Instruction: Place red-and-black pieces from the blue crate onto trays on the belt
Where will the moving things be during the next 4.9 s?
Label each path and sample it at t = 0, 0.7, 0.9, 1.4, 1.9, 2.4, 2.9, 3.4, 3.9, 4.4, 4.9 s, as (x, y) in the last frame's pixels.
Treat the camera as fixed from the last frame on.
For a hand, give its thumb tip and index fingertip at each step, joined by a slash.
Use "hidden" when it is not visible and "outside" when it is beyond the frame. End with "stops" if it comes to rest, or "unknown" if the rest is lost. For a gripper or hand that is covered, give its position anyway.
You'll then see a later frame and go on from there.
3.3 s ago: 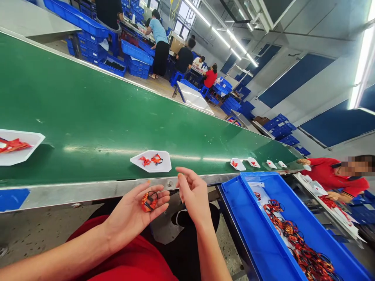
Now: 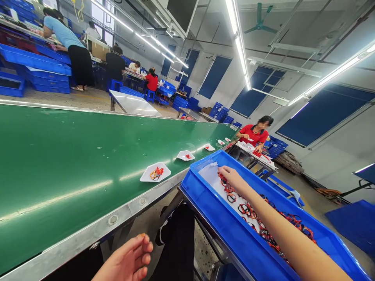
red-and-black looped piece: hidden (135, 229) (136, 231) (144, 237) (151, 228) (149, 180) (97, 186) stops
red-and-black looped piece: hidden (139, 242) (141, 244) (143, 253) (142, 252) (138, 235) (138, 229) (154, 218) (152, 212) (182, 150) (164, 168)
left hand: (152, 234)/(153, 236) (134, 219)/(146, 215) (137, 221)/(146, 218) (144, 224)/(154, 228) (145, 226)/(153, 229) (132, 219)/(140, 219) (127, 216)/(137, 213) (139, 226)/(147, 216) (139, 225)/(144, 218) (142, 227)/(147, 217) (146, 229)/(148, 213)
right hand: (218, 169)/(216, 175) (148, 234)/(142, 216) (150, 232)/(143, 222) (155, 227)/(149, 230) (152, 224)/(150, 232) (157, 177)/(155, 180) (133, 242)/(130, 239) (155, 218)/(154, 224) (153, 207)/(152, 214) (179, 148)/(180, 152) (226, 168)/(229, 168)

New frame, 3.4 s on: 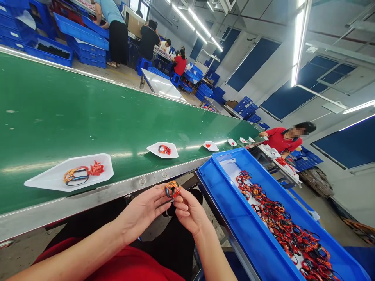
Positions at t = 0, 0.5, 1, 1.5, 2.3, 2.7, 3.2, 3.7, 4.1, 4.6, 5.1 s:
red-and-black looped piece: (171, 190) (170, 185) (204, 137) (184, 150) stops
red-and-black looped piece: hidden hidden hidden hidden hidden hidden (140, 160) (169, 159) (174, 159) (201, 132) (198, 133)
red-and-black looped piece: hidden hidden hidden hidden hidden hidden (139, 173) (143, 181) (147, 181) (146, 180) (148, 182)
red-and-black looped piece: hidden hidden hidden hidden hidden hidden (130, 163) (135, 168) (137, 170) (135, 171) (139, 173)
left hand: (166, 190)/(172, 185) (165, 189)/(169, 186) (167, 192)/(171, 185) (167, 195)/(169, 184) (181, 179)/(183, 174) (137, 158)/(142, 156) (133, 156)/(145, 153) (138, 160)/(150, 159) (141, 161)/(153, 160) (138, 165)/(148, 160) (143, 165)/(156, 159)
right hand: (179, 188)/(176, 192) (179, 178)/(176, 184) (205, 134)/(205, 137) (249, 164)/(251, 165) (245, 146)/(238, 148) (127, 169)/(134, 154) (157, 166)/(151, 154) (173, 163)/(170, 166) (177, 166)/(173, 167) (203, 137)/(201, 139) (189, 146)/(186, 143)

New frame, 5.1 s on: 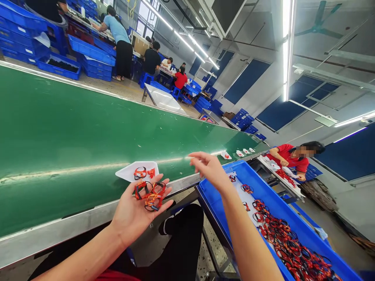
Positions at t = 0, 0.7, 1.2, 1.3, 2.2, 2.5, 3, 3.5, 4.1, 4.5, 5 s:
red-and-black looped piece: (202, 151) (199, 159) stops
red-and-black looped piece: (152, 202) (191, 176) (188, 178) (188, 177) (211, 142) (215, 152) (213, 155) (206, 160) stops
red-and-black looped piece: (142, 190) (143, 195) (148, 197) (150, 197) (152, 192) (151, 188) (156, 189) (167, 194) (174, 191) (173, 193) (172, 195)
red-and-black looped piece: (159, 189) (151, 207) (146, 209) (147, 208) (147, 204) (145, 202) (151, 203) (157, 213) (160, 212) (158, 212) (155, 204)
left hand: (147, 181)/(158, 175) (152, 181)/(158, 188) (152, 181)/(156, 191) (153, 181)/(156, 190) (152, 185)/(159, 182) (152, 180)/(158, 182) (155, 177)/(162, 184) (163, 184)/(170, 197) (167, 186)/(174, 195) (168, 190)/(172, 191) (171, 203)/(172, 188)
right hand: (192, 161)/(189, 158) (188, 175)/(181, 178) (183, 177)/(178, 176) (183, 177)/(178, 176) (215, 144)/(213, 145) (220, 150)/(219, 152) (189, 162)/(184, 161) (167, 201)/(162, 191) (174, 197)/(169, 189) (175, 201)/(170, 186) (176, 200)/(171, 186)

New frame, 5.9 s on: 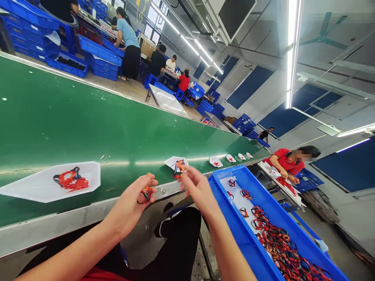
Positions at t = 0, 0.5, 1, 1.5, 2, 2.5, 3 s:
red-and-black looped piece: (180, 169) (216, 157) (200, 162) stops
red-and-black looped piece: (145, 194) (145, 184) (149, 191) (159, 200) (159, 204) (162, 206) (165, 205)
left hand: (151, 179)/(155, 178) (146, 180)/(151, 178) (150, 177)/(162, 186) (162, 188)/(172, 197) (163, 189)/(172, 204) (164, 191)/(170, 208) (165, 190)/(174, 209)
right hand: (183, 174)/(179, 166) (216, 157)/(219, 156) (175, 181)/(170, 171) (168, 198)/(166, 200) (174, 192)/(166, 202) (169, 204)/(165, 212) (170, 202)/(175, 212)

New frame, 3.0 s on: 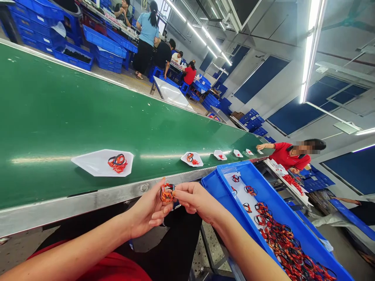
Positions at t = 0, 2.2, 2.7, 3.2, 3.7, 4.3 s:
red-and-black looped piece: (167, 193) (233, 162) stops
red-and-black looped piece: hidden hidden hidden (225, 228) (216, 227) (205, 211)
red-and-black looped piece: hidden hidden hidden (233, 266) (223, 265) (206, 262)

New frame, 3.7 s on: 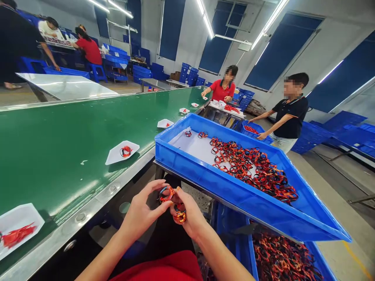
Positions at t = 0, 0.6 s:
red-and-black looped piece: (166, 194) (149, 191)
red-and-black looped piece: (179, 215) (175, 221)
left hand: (167, 201)/(164, 182) (151, 192)/(149, 181)
right hand: (177, 186)/(163, 195) (171, 196)/(161, 202)

